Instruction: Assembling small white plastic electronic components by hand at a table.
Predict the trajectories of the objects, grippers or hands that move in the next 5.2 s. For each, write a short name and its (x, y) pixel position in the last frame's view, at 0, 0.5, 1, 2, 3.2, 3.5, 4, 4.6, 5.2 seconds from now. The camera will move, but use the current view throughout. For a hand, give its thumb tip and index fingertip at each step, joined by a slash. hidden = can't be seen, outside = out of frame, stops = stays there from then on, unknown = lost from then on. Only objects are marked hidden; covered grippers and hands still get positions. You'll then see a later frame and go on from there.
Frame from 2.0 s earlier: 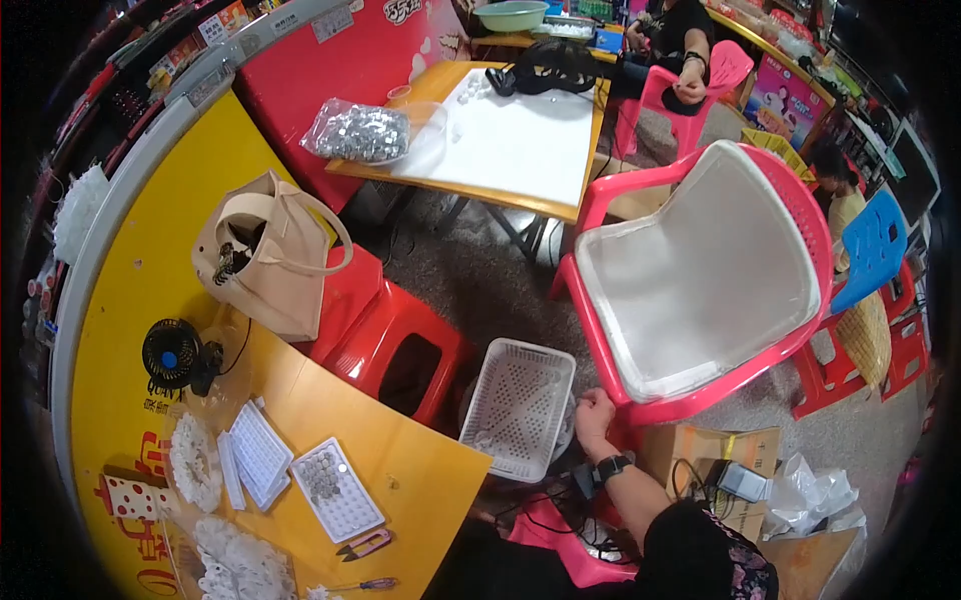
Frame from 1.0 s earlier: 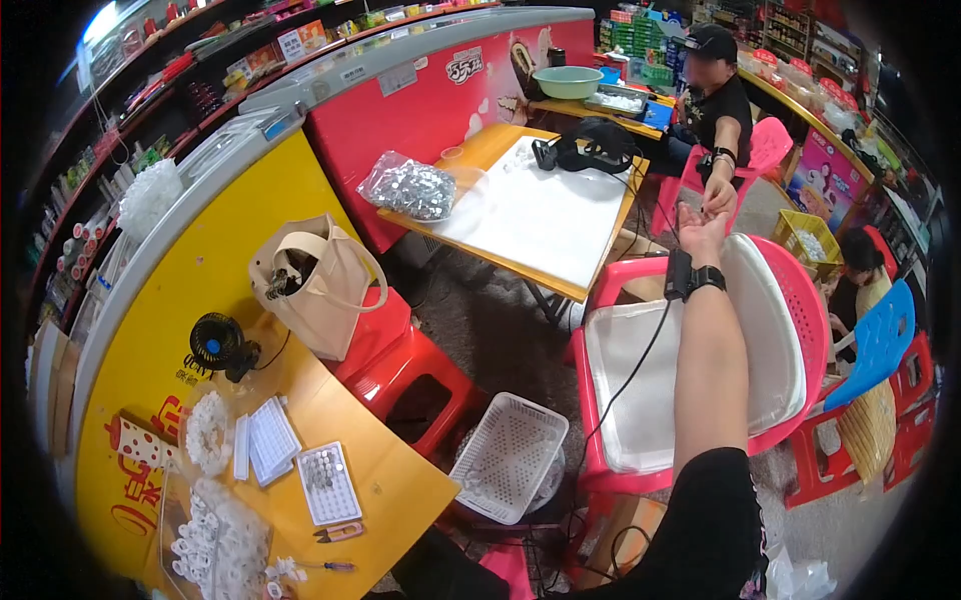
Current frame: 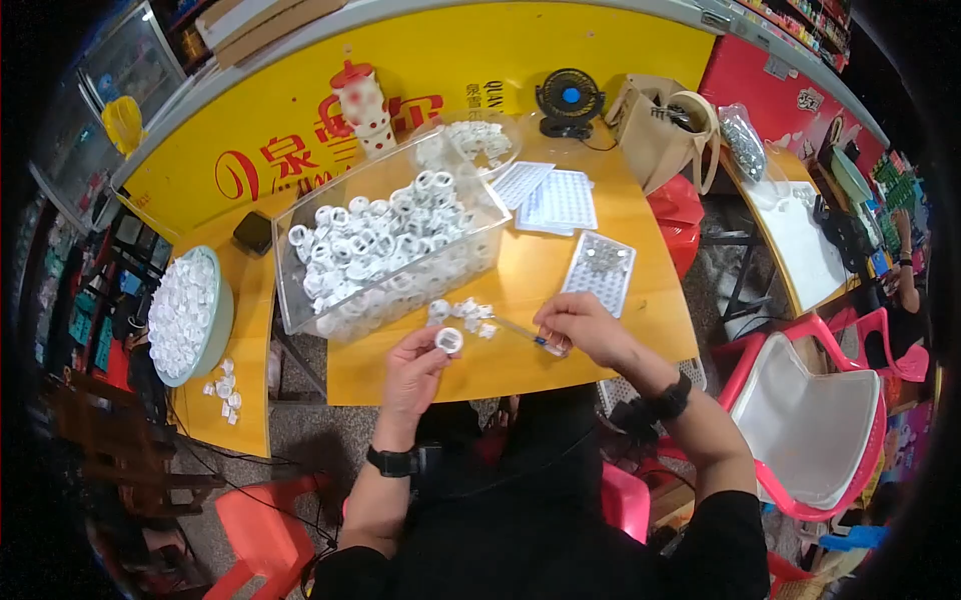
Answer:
round white plastic housing: (449, 340) (460, 353) (456, 354) (459, 360) stops
pink thread snips: (553, 336) (564, 314) stops
left hand: (440, 351)/(441, 329) (452, 366)/(455, 341) (447, 365)/(450, 340) (457, 374)/(457, 347) (460, 378)/(459, 356) stops
right hand: (550, 323)/(540, 326) (566, 299)/(562, 296) (544, 310)/(545, 305) (478, 364)/(477, 354) (472, 366)/(473, 357) (476, 363)/(476, 357) (472, 364)/(474, 357) stops

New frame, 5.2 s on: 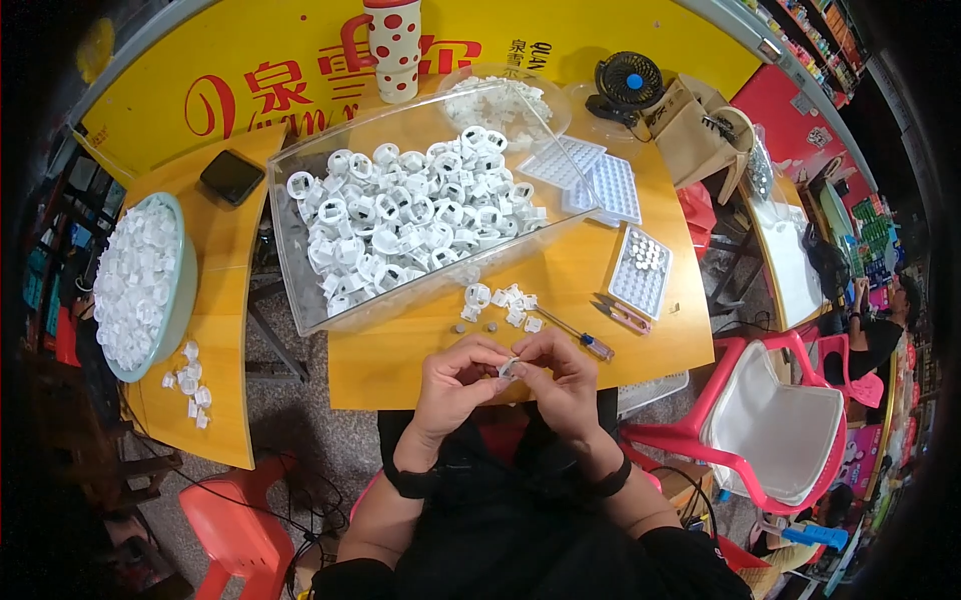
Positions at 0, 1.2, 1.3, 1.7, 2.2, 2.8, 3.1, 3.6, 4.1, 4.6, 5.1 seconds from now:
left hand: (504, 382)/(508, 363) (502, 373)/(503, 351) (503, 374)/(504, 351) (500, 371)/(503, 349) (497, 363)/(502, 352) (497, 365)/(504, 356) (498, 366)/(503, 358) (498, 360)/(509, 342) stops

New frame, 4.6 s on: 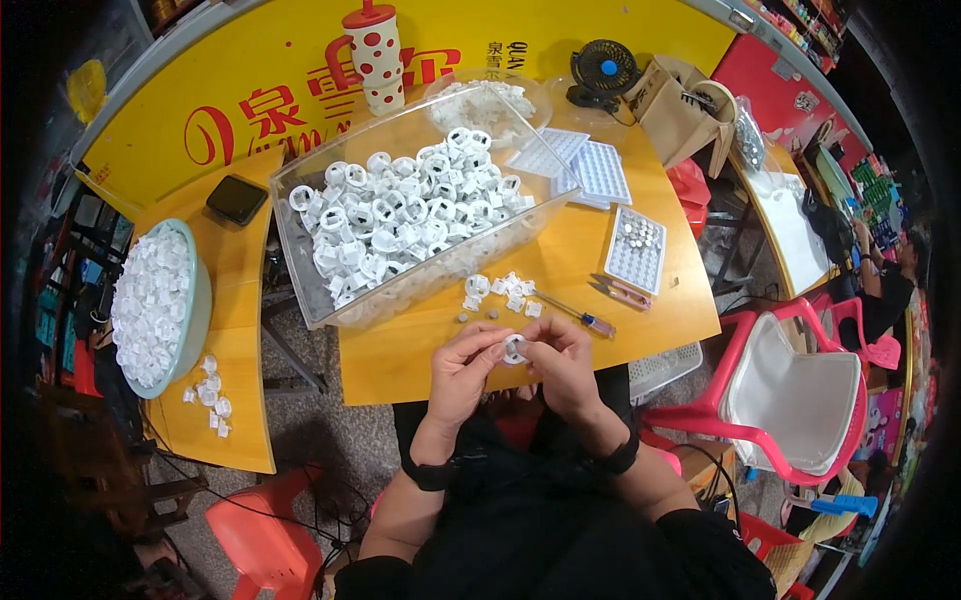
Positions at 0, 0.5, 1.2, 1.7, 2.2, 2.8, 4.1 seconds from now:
round white plastic housing: (514, 349) (511, 346) (509, 344) (508, 344) (507, 346) (470, 347) (475, 357)
left hand: (504, 348)/(511, 333) (501, 347)/(509, 333) (505, 357)/(508, 336) (500, 352)/(503, 331) (501, 354)/(505, 331) (462, 358)/(463, 328) (474, 373)/(468, 346)
right hand: (523, 344)/(526, 344) (525, 345)/(524, 338) (520, 345)/(522, 340) (518, 344)/(519, 340) (520, 343)/(519, 342) (504, 316)/(504, 311) (487, 361)/(489, 354)

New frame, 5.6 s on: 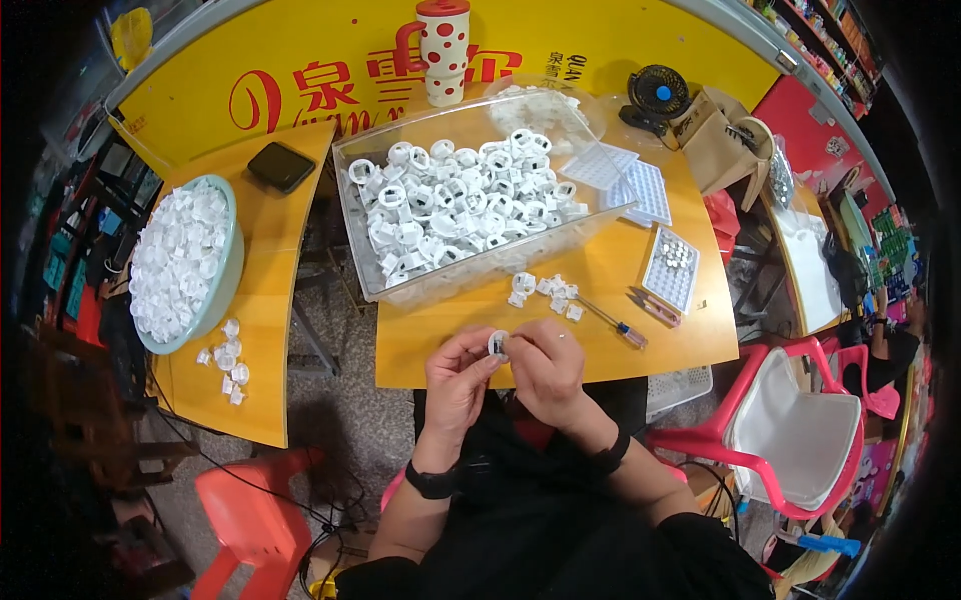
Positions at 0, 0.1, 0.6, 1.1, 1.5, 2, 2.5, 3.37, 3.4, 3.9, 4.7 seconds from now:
left hand: (497, 361)/(492, 334) (497, 361)/(493, 335) (498, 364)/(494, 338) (501, 364)/(498, 340) (496, 364)/(495, 336) (494, 361)/(496, 333) (495, 355)/(503, 332) (489, 350)/(497, 334) (489, 350)/(496, 335) (485, 346)/(501, 334) (496, 352)/(512, 336)

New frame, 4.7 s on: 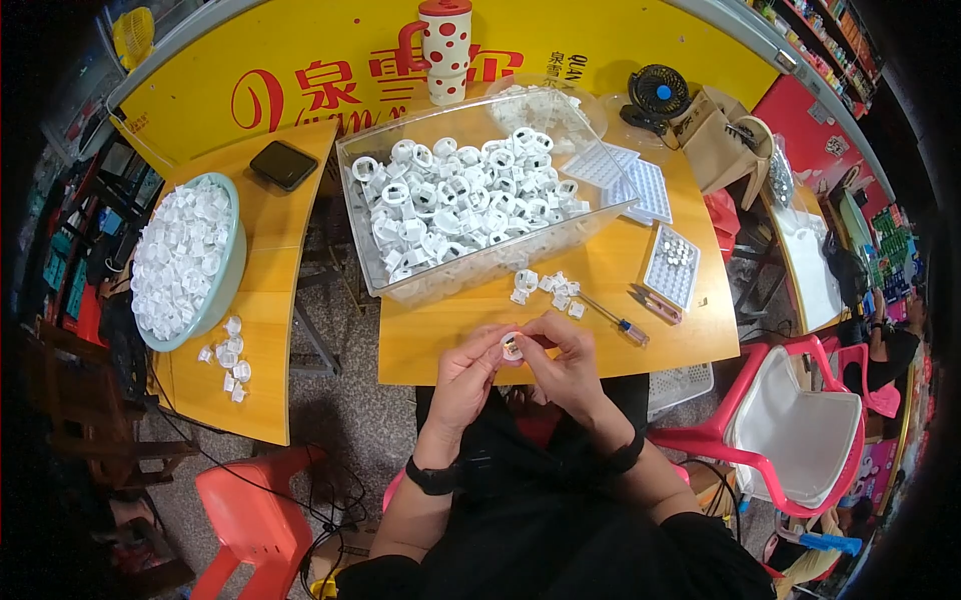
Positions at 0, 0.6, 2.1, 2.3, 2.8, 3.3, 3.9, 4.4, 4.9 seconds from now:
small white plastic cover: (575, 309) (575, 309) (548, 344) (531, 344) (521, 347) (519, 349) (520, 351) (516, 353) (511, 350)
right hand: (522, 340)/(524, 339) (522, 352)/(527, 346) (564, 349)/(555, 348) (550, 346)/(543, 341) (527, 359)/(527, 340) (529, 359)/(531, 344) (525, 362)/(532, 350) (515, 364)/(532, 354) (515, 367)/(519, 347)

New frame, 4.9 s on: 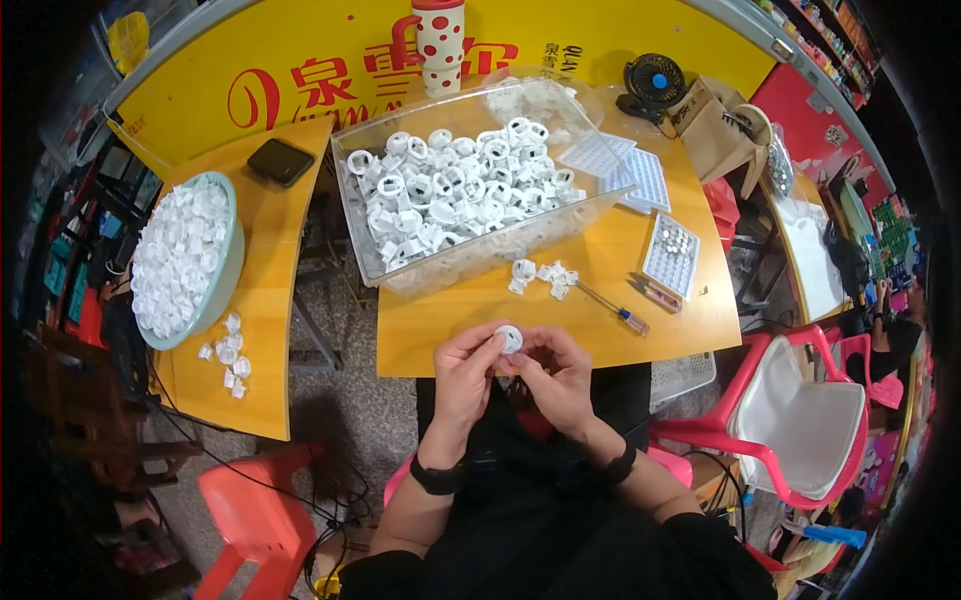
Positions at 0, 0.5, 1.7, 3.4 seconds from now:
round white plastic housing: (508, 339) (506, 340) (738, 337) hidden
small white plastic cover: (509, 340) (508, 340) (738, 337) hidden
left hand: (499, 340)/(506, 323) (506, 345)/(509, 326) (476, 323)/(486, 311) unknown
right hand: (514, 358)/(517, 338) (514, 353)/(519, 339) (744, 344)/(743, 337) (711, 438)/(709, 421)

